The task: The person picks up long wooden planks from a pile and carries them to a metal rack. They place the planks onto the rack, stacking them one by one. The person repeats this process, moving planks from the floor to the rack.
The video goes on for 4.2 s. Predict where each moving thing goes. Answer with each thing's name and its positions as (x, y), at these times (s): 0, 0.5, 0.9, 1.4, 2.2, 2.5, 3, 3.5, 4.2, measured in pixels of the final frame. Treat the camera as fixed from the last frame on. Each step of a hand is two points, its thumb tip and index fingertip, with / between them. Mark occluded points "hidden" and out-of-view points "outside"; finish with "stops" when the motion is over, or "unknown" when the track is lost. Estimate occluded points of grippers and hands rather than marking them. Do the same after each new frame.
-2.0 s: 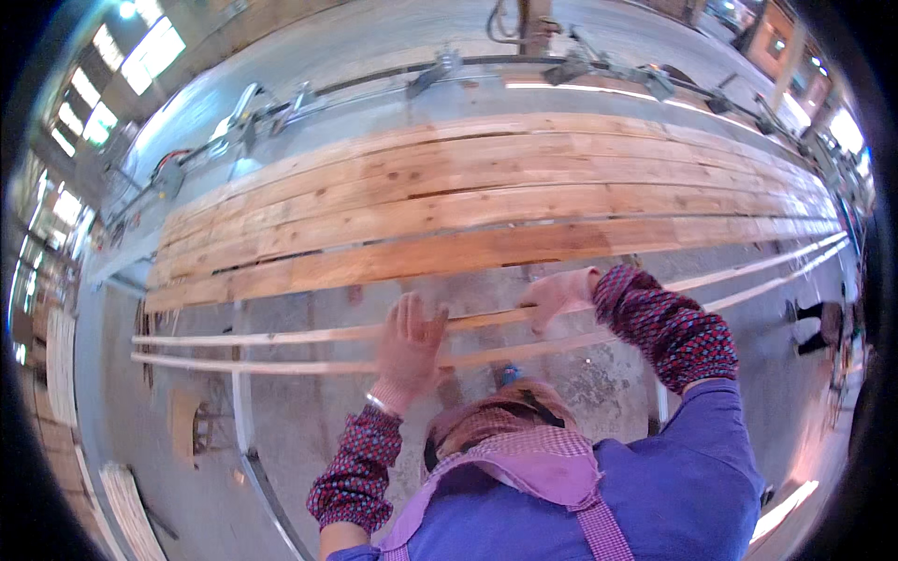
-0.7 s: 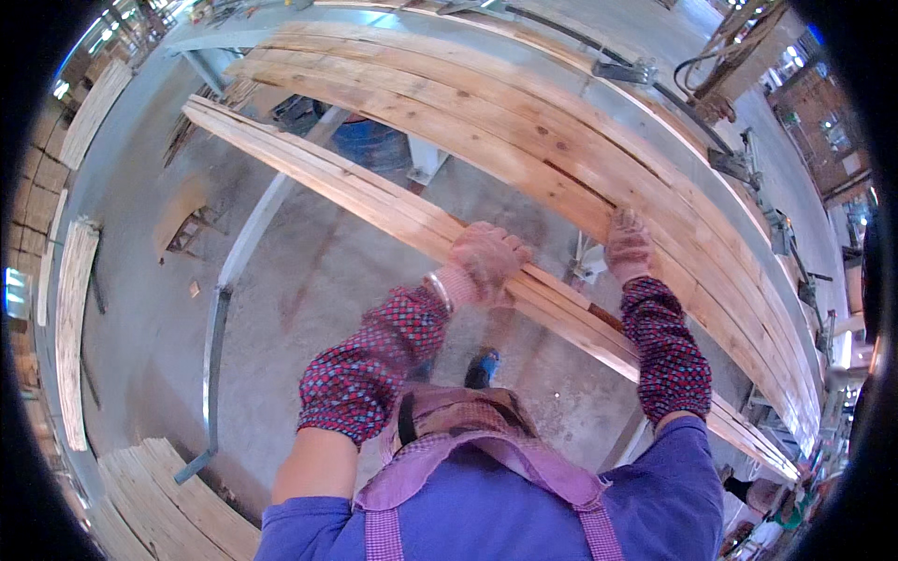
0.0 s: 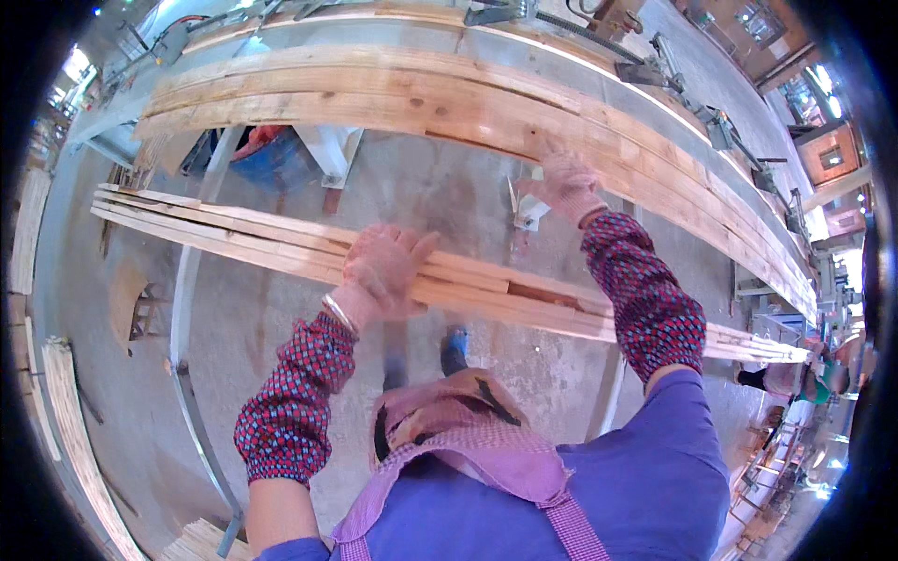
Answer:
bundle of long wooden planks: (421, 280) (425, 294) (409, 295) (380, 297) (370, 261) (371, 262) (381, 260) (370, 261) (456, 268)
long wooden plank: (456, 123) (442, 234) (415, 268) hidden hidden hidden hidden hidden hidden
long wooden plank: (463, 93) (463, 93) (427, 198) (387, 201) (386, 216) hidden hidden hidden hidden
long wooden plank: (469, 69) (469, 69) (469, 69) (469, 69) (387, 178) (387, 219) hidden hidden hidden
long wooden plank: (484, 25) (484, 25) (484, 25) (484, 25) (484, 25) (484, 25) (484, 25) (404, 124) (476, 219)
left hand: (422, 302)/(431, 237) (429, 313)/(432, 236) (425, 315)/(443, 247) (432, 320)/(450, 245) (429, 302)/(450, 238) (434, 313)/(455, 235) (431, 297)/(457, 234) (432, 312)/(454, 239) (428, 312)/(453, 235)
right hand: (532, 187)/(539, 154) (539, 255)/(540, 247) (529, 256)/(530, 245) (530, 250)/(521, 228) (504, 231)/(505, 212) (505, 266)/(505, 251) (497, 185)/(512, 144) (505, 164)/(519, 164) (497, 246)/(517, 225)

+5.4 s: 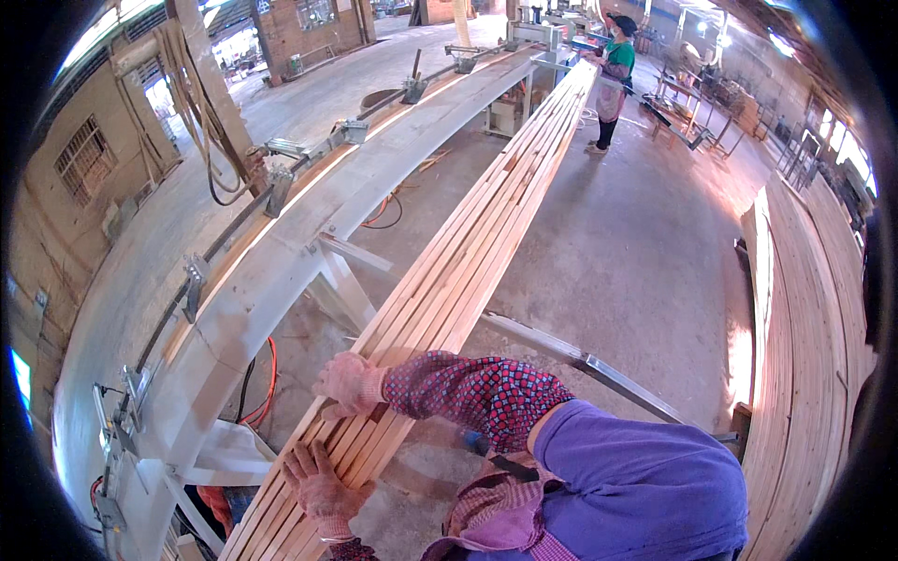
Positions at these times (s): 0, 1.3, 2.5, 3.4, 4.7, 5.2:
bundle of long wooden planks: (386, 381) (366, 393) (400, 378) (414, 358) (370, 386) (317, 468)
long wooden plank: hidden hidden (337, 355) (368, 340) (328, 374) hidden
left hand: (368, 487)/(313, 445) (373, 484)/(317, 443) (374, 491)/(320, 445) (374, 487)/(323, 437) (371, 483)/(318, 444) (375, 468)/(322, 427)
right hand: (330, 416)/(329, 392) (340, 401)/(329, 389) (332, 364)/(329, 357) (344, 394)/(348, 379) (336, 381)/(345, 377) (334, 363)/(342, 350)

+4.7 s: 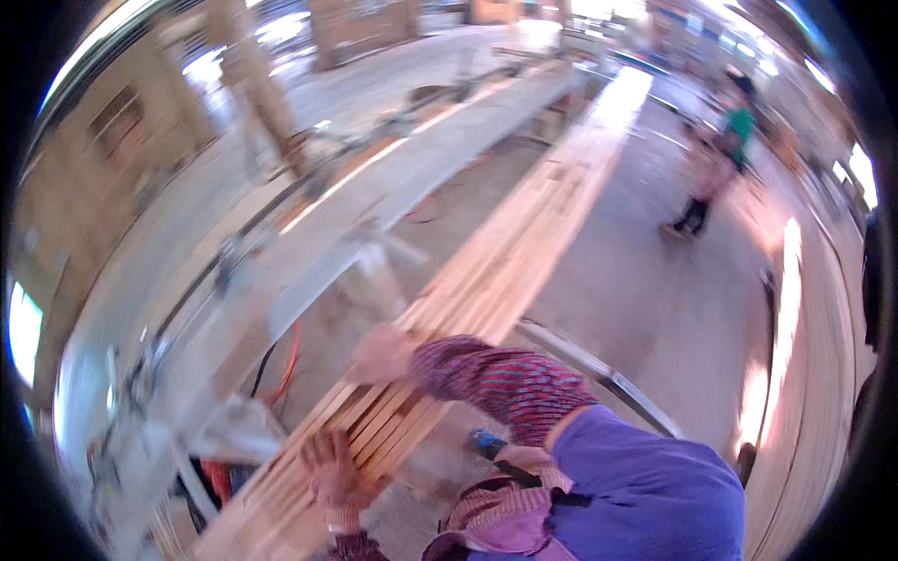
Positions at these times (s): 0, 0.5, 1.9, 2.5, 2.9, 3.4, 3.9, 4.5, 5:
bundle of long wooden planks: (400, 381) (333, 457) (330, 452) (359, 435) (356, 444) (363, 433) (385, 404) (411, 389) (442, 367)
long wooden plank: hidden hidden hidden hidden hidden hidden (286, 280) (359, 350) (378, 329)
right hand: (366, 373)/(374, 369) (366, 355)/(375, 342) (361, 350)/(371, 339) (357, 365)/(372, 349) (359, 372)/(378, 355) (360, 368)/(377, 352) (360, 374)/(378, 357) (356, 375)/(380, 362) (362, 350)/(351, 342)

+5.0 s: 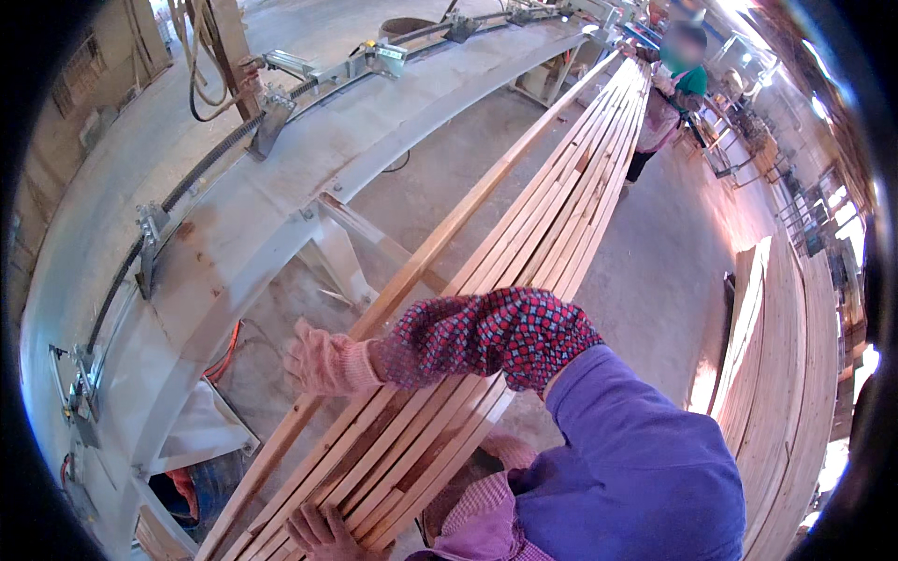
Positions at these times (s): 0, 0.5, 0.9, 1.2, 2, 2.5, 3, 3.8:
bundle of long wooden planks: (428, 400) (425, 405) (431, 407) (429, 396) (415, 397) (364, 485) (329, 503) (307, 525)
long wooden plank: (344, 351) (320, 305) (328, 303) (324, 297) (322, 319) (294, 457) hidden hidden
left hand: (385, 533)/(327, 503) (352, 519)/(325, 507) (342, 521)/(325, 508) (355, 522)/(324, 505) (353, 525)/(322, 505) (386, 532)/(326, 516) (336, 554)/(325, 537) outside/(328, 533)
right hand: (325, 376)/(311, 370) (251, 351)/(262, 335) (257, 359)/(278, 350) (258, 357)/(275, 331) (273, 384)/(270, 368) (341, 447)/(344, 433) (306, 427)/(317, 425) (279, 472)/(284, 467)

